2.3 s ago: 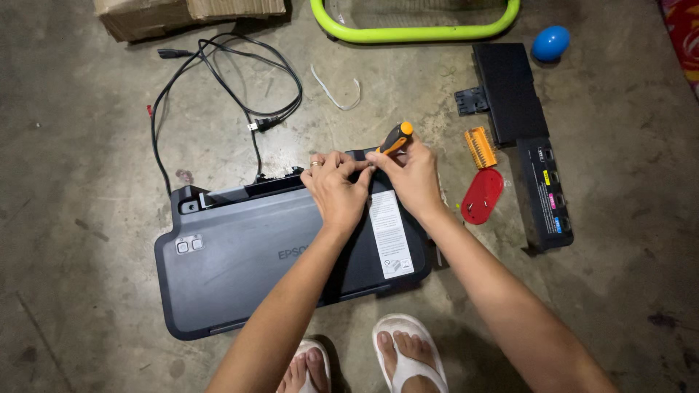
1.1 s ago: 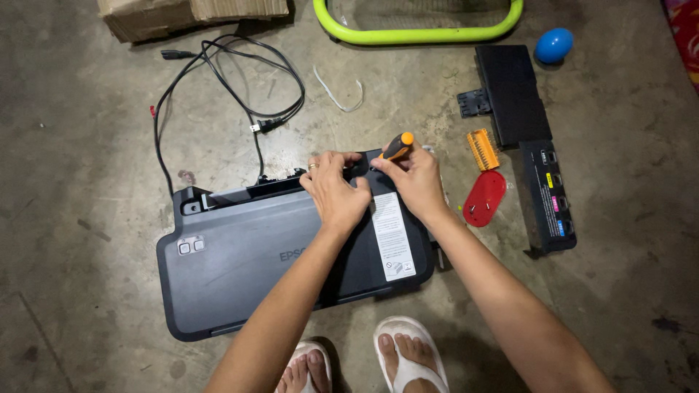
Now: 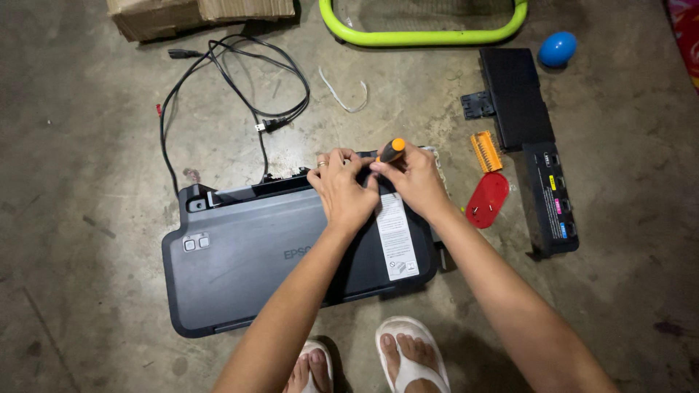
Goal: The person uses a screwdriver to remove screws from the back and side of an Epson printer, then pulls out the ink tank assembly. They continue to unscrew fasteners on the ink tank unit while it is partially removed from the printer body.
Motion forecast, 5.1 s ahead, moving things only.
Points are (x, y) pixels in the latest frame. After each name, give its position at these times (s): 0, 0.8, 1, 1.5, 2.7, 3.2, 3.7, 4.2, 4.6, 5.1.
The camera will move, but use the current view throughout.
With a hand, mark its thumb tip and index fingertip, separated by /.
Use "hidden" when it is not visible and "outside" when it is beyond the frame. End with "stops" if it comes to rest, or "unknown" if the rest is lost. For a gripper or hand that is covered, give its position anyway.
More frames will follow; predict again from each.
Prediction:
right hand: (374, 164)/(383, 156) (373, 166)/(383, 157) (372, 166)/(382, 158) (375, 166)/(383, 157) (382, 157)/(385, 141) (378, 153)/(387, 142) (394, 159)/(377, 140) (395, 156)/(381, 136) (390, 154)/(378, 133) (389, 156)/(376, 130)

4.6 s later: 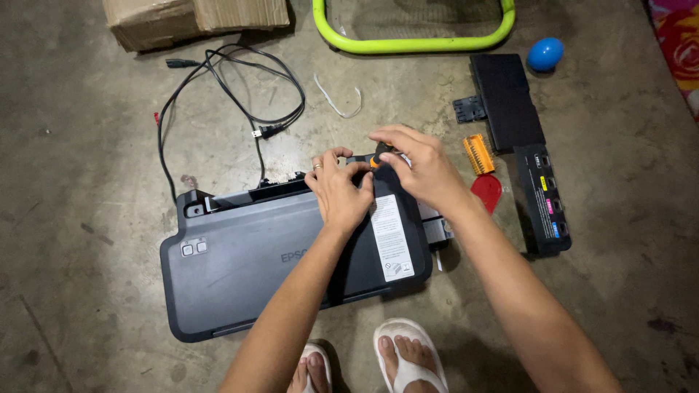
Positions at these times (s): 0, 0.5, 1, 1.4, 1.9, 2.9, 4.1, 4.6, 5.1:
right hand: (386, 157)/(374, 136) (385, 158)/(372, 133) (386, 157)/(373, 132) (388, 156)/(375, 132) (382, 156)/(374, 131) (392, 148)/(372, 119) (365, 157)/(367, 136) (384, 155)/(360, 136) (381, 149)/(368, 133)

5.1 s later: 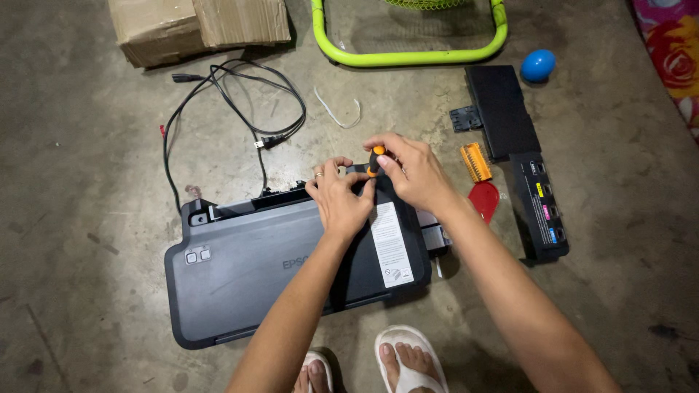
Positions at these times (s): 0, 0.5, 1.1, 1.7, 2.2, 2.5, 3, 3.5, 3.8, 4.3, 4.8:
left hand: (373, 185)/(368, 178) (372, 186)/(367, 179) (373, 185)/(368, 179) (372, 186)/(367, 179) (374, 187)/(367, 179) (377, 182)/(370, 173) (378, 186)/(367, 170) (379, 194)/(365, 163) (381, 195)/(361, 158) (382, 193)/(367, 161) (386, 194)/(361, 160)
right hand: (383, 158)/(370, 143) (366, 166)/(383, 155) (385, 158)/(372, 149) (376, 162)/(371, 152) (366, 162)/(392, 157) (373, 163)/(382, 149) (389, 158)/(379, 146) (383, 157)/(382, 148) (386, 148)/(407, 151) (389, 172)/(379, 157) (386, 173)/(381, 157)

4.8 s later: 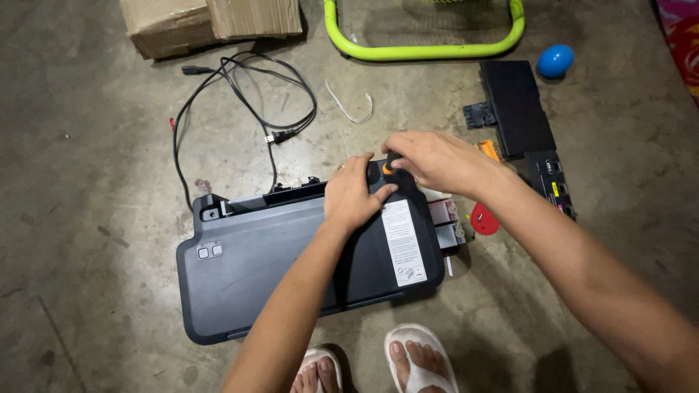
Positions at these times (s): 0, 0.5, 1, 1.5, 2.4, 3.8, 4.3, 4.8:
right hand: (396, 168)/(391, 152) (384, 160)/(411, 148) (399, 164)/(383, 141) (389, 166)/(387, 150) (388, 165)/(382, 149) (386, 164)/(395, 148) (386, 168)/(386, 150) (383, 169)/(394, 153)

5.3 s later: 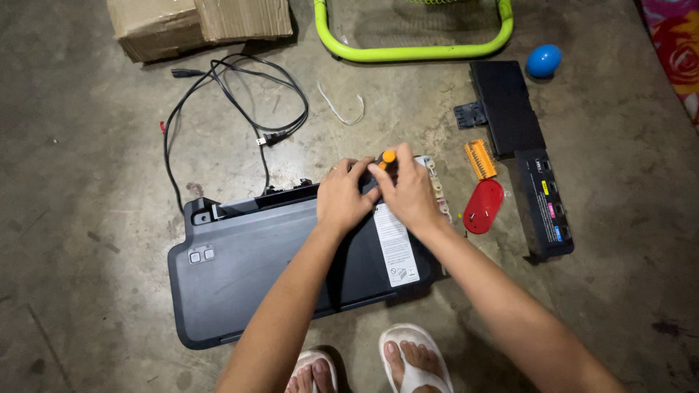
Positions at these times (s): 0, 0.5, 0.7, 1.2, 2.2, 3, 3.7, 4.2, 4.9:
orange and black screwdriver: (382, 164) (393, 155) (394, 156) (348, 157) (261, 195) (232, 210) (217, 210) (202, 211) (198, 222)
left hand: (378, 186)/(372, 158) (380, 185)/(374, 168) (376, 180)/(373, 170) (313, 188)/(306, 184) (249, 240)/(203, 210) (247, 241)/(200, 212) (240, 240)/(211, 219) (233, 238)/(213, 221) (236, 235)/(211, 219)
right hand: (372, 166)/(389, 154) (385, 161)/(393, 145) (385, 160)/(392, 146) (336, 165)/(342, 151) (245, 206)/(248, 199) (225, 223)/(228, 214) (219, 227)/(214, 211) (200, 219)/(187, 195) (205, 222)/(182, 210)

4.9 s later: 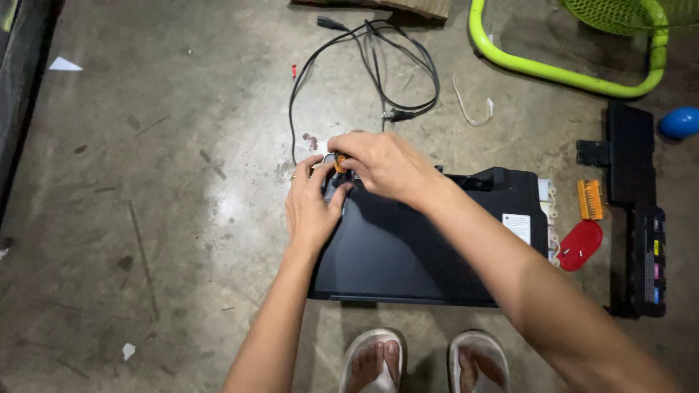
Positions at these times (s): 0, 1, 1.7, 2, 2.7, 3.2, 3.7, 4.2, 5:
orange and black screwdriver: (342, 163) (417, 178) (524, 208) (539, 223) (533, 242) (502, 159) (502, 161) (499, 161) (481, 179)
black Epson printer: (428, 235) (428, 235) (428, 235) (428, 235) (404, 233) (399, 226) (384, 188) (377, 163) (379, 150)
left hand: (348, 187)/(331, 164) (389, 203)/(382, 198) (500, 226)/(478, 223) (525, 252)/(500, 242) (449, 307)/(481, 247) (410, 295)/(448, 255) (380, 244)/(419, 223) (371, 216)/(405, 200) (313, 169)/(287, 137)
right hand: (346, 165)/(332, 146) (405, 182)/(437, 151) (511, 212)/(547, 194) (534, 225)/(559, 212) (526, 248)/(533, 238) (497, 172)/(498, 161) (493, 172)/(496, 161) (487, 170)/(491, 165) (466, 183)/(470, 174)

